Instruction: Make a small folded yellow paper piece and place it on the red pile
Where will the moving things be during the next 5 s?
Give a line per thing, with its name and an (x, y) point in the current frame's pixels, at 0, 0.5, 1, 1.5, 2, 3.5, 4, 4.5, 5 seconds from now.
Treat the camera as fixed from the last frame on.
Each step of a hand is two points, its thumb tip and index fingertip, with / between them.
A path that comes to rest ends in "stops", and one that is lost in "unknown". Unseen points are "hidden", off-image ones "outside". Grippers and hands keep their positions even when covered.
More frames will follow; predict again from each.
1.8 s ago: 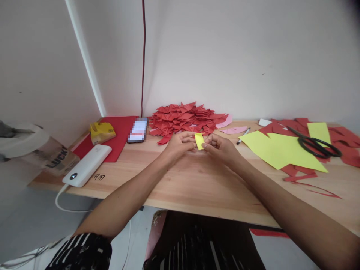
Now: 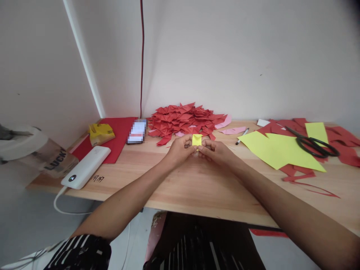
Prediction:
left hand: (200, 148)/(200, 144) (199, 150)/(203, 145) (198, 153)/(199, 147) (194, 141)/(191, 133) (195, 141)/(193, 133) (199, 140)/(195, 134) (200, 145)/(195, 137) stops
right hand: (198, 148)/(202, 154) (204, 141)/(205, 142) (207, 138)/(211, 139) (200, 145)/(199, 147) (205, 146)/(202, 143) (203, 150)/(201, 144) (204, 142)/(203, 141) (204, 142)/(202, 140) (202, 143)/(199, 139)

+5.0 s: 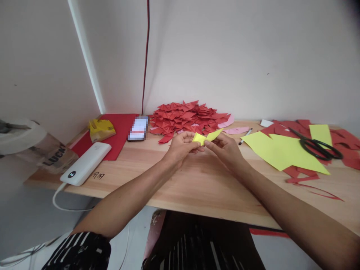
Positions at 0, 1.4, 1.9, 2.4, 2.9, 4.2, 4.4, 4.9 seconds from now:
left hand: (203, 144)/(198, 137) (206, 144)/(201, 139) (207, 145)/(202, 141) (207, 146)/(204, 143) (209, 147)/(205, 144) (207, 153)/(204, 154) (207, 151)/(204, 154) (205, 147)/(202, 151)
right hand: (205, 142)/(202, 137) (205, 141)/(206, 139) (206, 138)/(210, 140) (205, 140)/(209, 139) (204, 140)/(210, 141) (202, 144)/(208, 154) (203, 142)/(212, 155) (203, 142)/(209, 151)

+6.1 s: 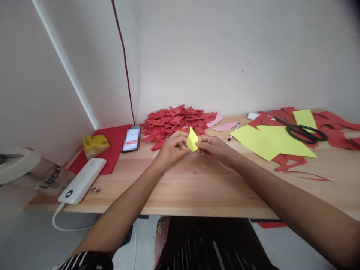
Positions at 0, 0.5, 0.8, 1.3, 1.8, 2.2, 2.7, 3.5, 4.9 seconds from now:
left hand: (193, 151)/(192, 148) (192, 146)/(190, 144) (193, 147)/(190, 145) (190, 143)/(187, 141) (192, 146)/(192, 143) (192, 145)/(190, 143) (193, 146)/(192, 151) (190, 146)/(193, 150) (191, 147)/(191, 147)
right hand: (194, 144)/(199, 148) (193, 144)/(199, 148) (192, 145)/(198, 149) (191, 146)/(196, 150) (192, 145)/(195, 144) (192, 149)/(190, 144) (192, 146)/(195, 145) (191, 146)/(196, 146) (192, 141)/(198, 142)

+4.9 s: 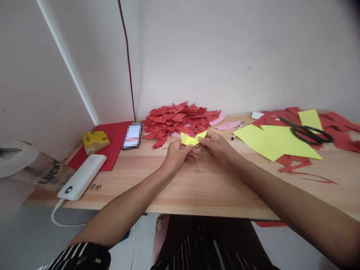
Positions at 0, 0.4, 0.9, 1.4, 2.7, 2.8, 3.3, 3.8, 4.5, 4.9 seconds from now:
left hand: (194, 145)/(194, 145) (198, 147)/(198, 149) (196, 147)/(196, 148) (196, 146)/(196, 148) (198, 148)/(196, 145) (198, 146)/(196, 144) (196, 145)/(194, 142) (196, 143)/(194, 143) (194, 142)/(191, 139) (194, 142)/(192, 137)
right hand: (195, 139)/(201, 140) (192, 141)/(202, 149) (192, 141)/(202, 150) (196, 136)/(204, 148) (194, 146)/(198, 148) (193, 146)/(197, 147) (192, 145)/(195, 149) (191, 146)/(194, 151) (190, 147)/(194, 153) (192, 145)/(196, 151)

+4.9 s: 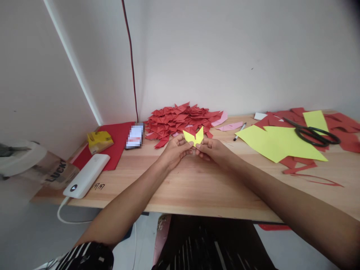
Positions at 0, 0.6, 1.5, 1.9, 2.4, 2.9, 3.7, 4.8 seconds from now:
left hand: (196, 143)/(193, 138) (196, 143)/(195, 140) (194, 143)/(194, 149) (194, 146)/(196, 151) (195, 147)/(197, 151) (199, 148)/(199, 150) (198, 147)/(197, 152) (192, 144)/(195, 149)
right hand: (194, 145)/(198, 152) (197, 146)/(196, 139) (198, 147)/(198, 145) (199, 146)/(200, 148) (196, 146)/(202, 145) (198, 145)/(202, 144) (196, 145)/(202, 145) (197, 145)/(198, 144)

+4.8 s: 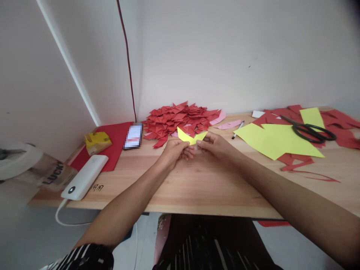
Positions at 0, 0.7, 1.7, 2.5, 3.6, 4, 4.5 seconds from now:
left hand: (191, 143)/(193, 149) (193, 143)/(198, 149) (195, 143)/(194, 150) (195, 144)/(193, 150) (196, 146)/(196, 151) (199, 145)/(198, 150) (197, 149)/(195, 145)
right hand: (195, 144)/(196, 143) (194, 144)/(199, 147) (196, 142)/(204, 139) (194, 143)/(198, 146) (192, 143)/(205, 152) (193, 142)/(198, 145) (196, 143)/(199, 150)

